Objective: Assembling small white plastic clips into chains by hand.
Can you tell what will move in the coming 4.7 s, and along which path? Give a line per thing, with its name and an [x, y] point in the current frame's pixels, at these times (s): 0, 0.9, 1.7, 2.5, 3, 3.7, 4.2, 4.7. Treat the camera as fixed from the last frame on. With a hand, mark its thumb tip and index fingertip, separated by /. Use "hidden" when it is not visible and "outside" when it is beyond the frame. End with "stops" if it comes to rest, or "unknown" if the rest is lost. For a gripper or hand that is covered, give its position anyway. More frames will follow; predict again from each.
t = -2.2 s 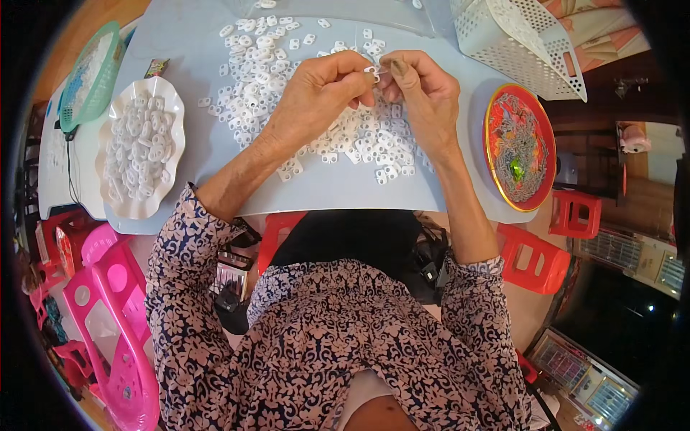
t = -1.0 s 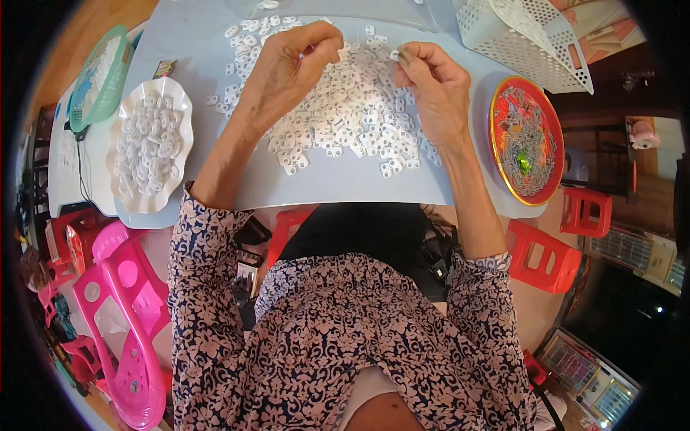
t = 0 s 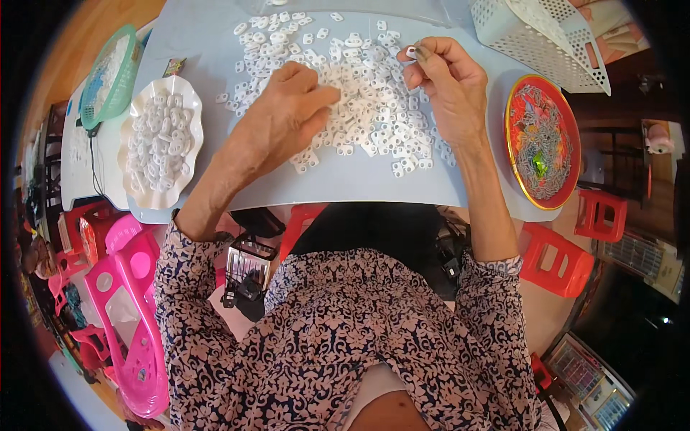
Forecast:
small white plastic ring clip: [412, 52] [401, 59] [393, 64] [390, 55] [385, 54] [383, 62] stops
left hand: [323, 115]/[333, 102] [361, 104]/[368, 86] [371, 88]/[380, 65] [370, 51]/[384, 59] [375, 58]/[380, 78] [369, 61]/[369, 80] [375, 68]/[373, 84] [373, 61]/[373, 81]
right hand: [422, 51]/[412, 52] [411, 60]/[402, 58] [404, 63]/[394, 61] [404, 65]/[402, 58] [399, 71]/[400, 61] [396, 82]/[397, 72] [397, 74]/[398, 62] [395, 72]/[395, 54]

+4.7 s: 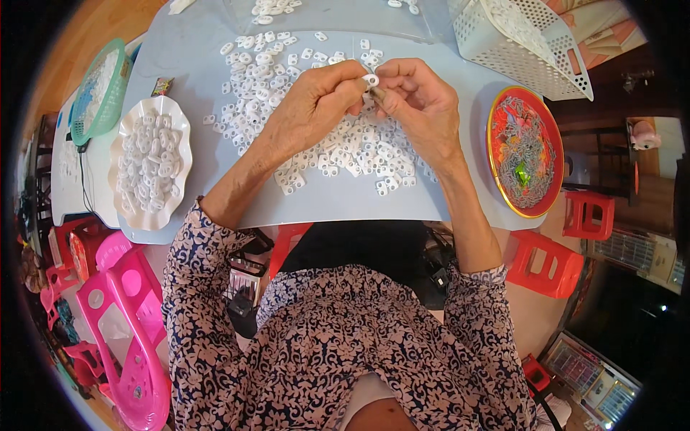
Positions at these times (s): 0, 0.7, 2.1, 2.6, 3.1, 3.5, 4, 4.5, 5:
small white plastic ring clip: [371, 81] [370, 78] [370, 85] [369, 84] [371, 84] [371, 90] [376, 97] [375, 87] [384, 69]
white two-hole plastic plate: [368, 93] [368, 89] [366, 96] [367, 92] [368, 95] [371, 96] [378, 100] [374, 93] [384, 72]
left hand: [356, 82]/[357, 102] [358, 80]/[366, 91] [359, 82]/[354, 100] [355, 80]/[348, 103] [358, 80]/[354, 99] [360, 85]/[353, 100] [365, 91]/[357, 108] [362, 85]/[360, 99] [358, 91]/[361, 100]
right hand: [378, 92]/[378, 74] [378, 94]/[380, 72] [376, 102]/[378, 74] [370, 103]/[374, 72] [361, 106]/[369, 77] [362, 107]/[373, 87] [367, 109]/[381, 95] [381, 90]/[371, 80] [396, 76]/[393, 70]

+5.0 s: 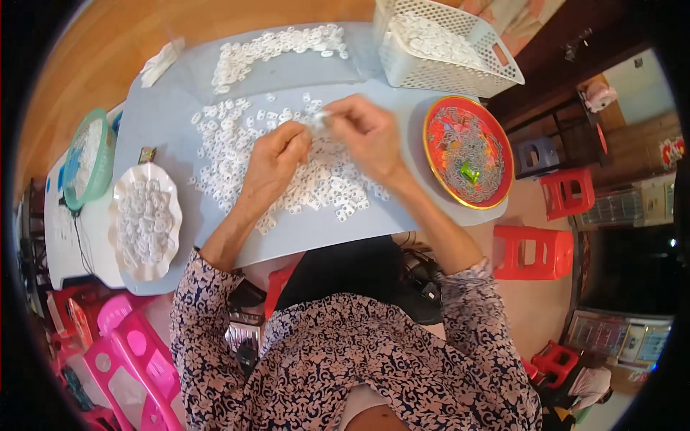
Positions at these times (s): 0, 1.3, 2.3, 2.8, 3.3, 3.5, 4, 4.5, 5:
left hand: [304, 139]/[308, 145] [343, 164]/[342, 166] [334, 163]/[334, 165] [316, 142]/[323, 154] [281, 111]/[288, 129] [283, 112]/[292, 125] [291, 120]/[302, 125] [284, 117]/[295, 131] [299, 129]/[308, 134]
right hand: [332, 119]/[328, 114] [275, 120]/[279, 121] [275, 120]/[274, 114] [291, 107]/[280, 102] [299, 112]/[287, 98] [305, 109]/[300, 100] [303, 111]/[304, 114] [302, 120]/[294, 116] [301, 116]/[304, 119]

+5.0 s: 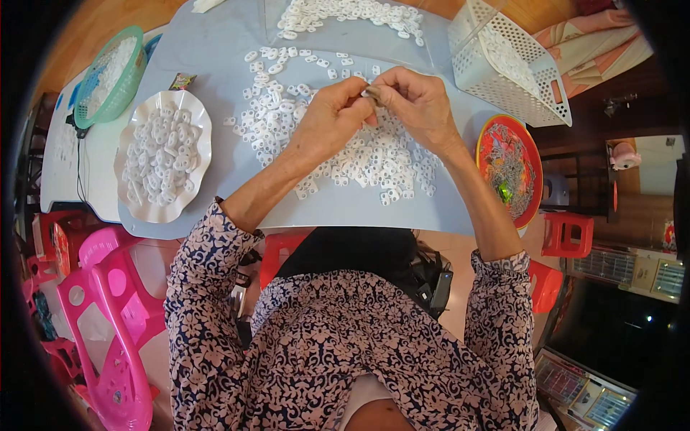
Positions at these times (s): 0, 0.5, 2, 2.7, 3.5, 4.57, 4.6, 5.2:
small white plastic ring clip: [365, 93] [334, 53] [312, 40] [328, 62] [334, 69] [327, 54] [328, 53] [334, 57]
left hand: [367, 100]/[373, 108] [328, 55]/[339, 72] [308, 44]/[313, 65] [324, 63]/[323, 85] [331, 71]/[333, 90] [321, 56]/[328, 73] [322, 56]/[329, 73] [332, 60]/[333, 79]
right hand: [374, 88]/[374, 92] [394, 62]/[395, 66] [391, 84]/[393, 83] [413, 109]/[409, 101] [411, 134]/[405, 122] [361, 115]/[356, 99] [357, 117]/[350, 102] [379, 144]/[375, 135]

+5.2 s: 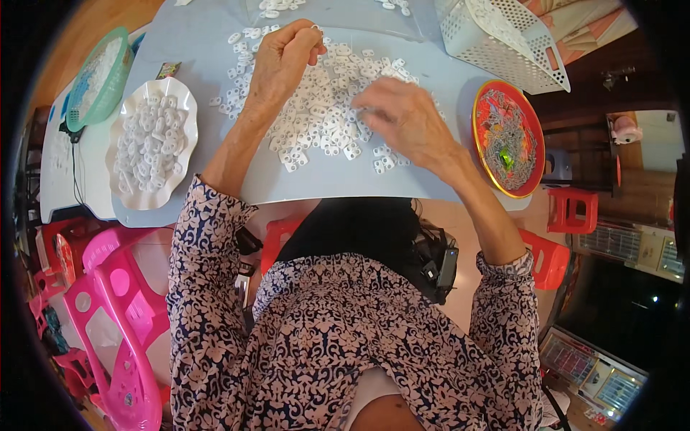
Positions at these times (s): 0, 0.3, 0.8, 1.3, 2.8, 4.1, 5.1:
small white plastic ring clip: [318, 29] [321, 27] [319, 47] [317, 54] [356, 65] [356, 65] [362, 73]
left hand: [316, 32]/[319, 51] [321, 31]/[319, 50] [315, 46]/[314, 62] [315, 56]/[313, 73] [346, 69]/[345, 85] [349, 71]/[342, 85] [357, 80]/[351, 95]
right hand: [371, 113]/[367, 104] [385, 112]/[382, 106] [482, 118]/[481, 111] [497, 117]/[496, 111] [365, 62]/[361, 46] [368, 62]/[367, 44] [370, 65]/[369, 54]

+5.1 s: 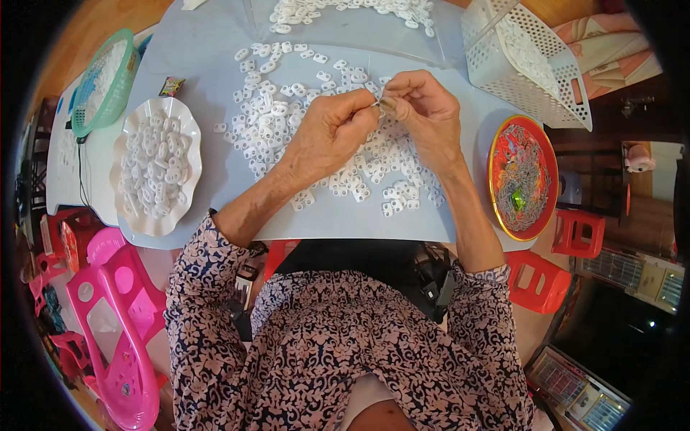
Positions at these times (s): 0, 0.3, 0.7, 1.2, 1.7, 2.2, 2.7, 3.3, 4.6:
small white plastic ring clip: [378, 107] [377, 100] [377, 104] [377, 100] [384, 99] [390, 94] [381, 98] stops
left hand: [372, 115]/[365, 129] [366, 107]/[361, 121] [369, 110]/[364, 130] [372, 107]/[368, 124] [379, 105]/[374, 125] [279, 66]/[284, 60] [282, 109]/[291, 94] [294, 90]/[306, 71] [358, 108]/[360, 106]
right hand: [387, 100]/[387, 86] [386, 94]/[381, 86] [386, 99]/[383, 99] [392, 91]/[385, 93] [391, 97]/[387, 96] [395, 93]/[389, 92] [384, 104]/[377, 97] stops

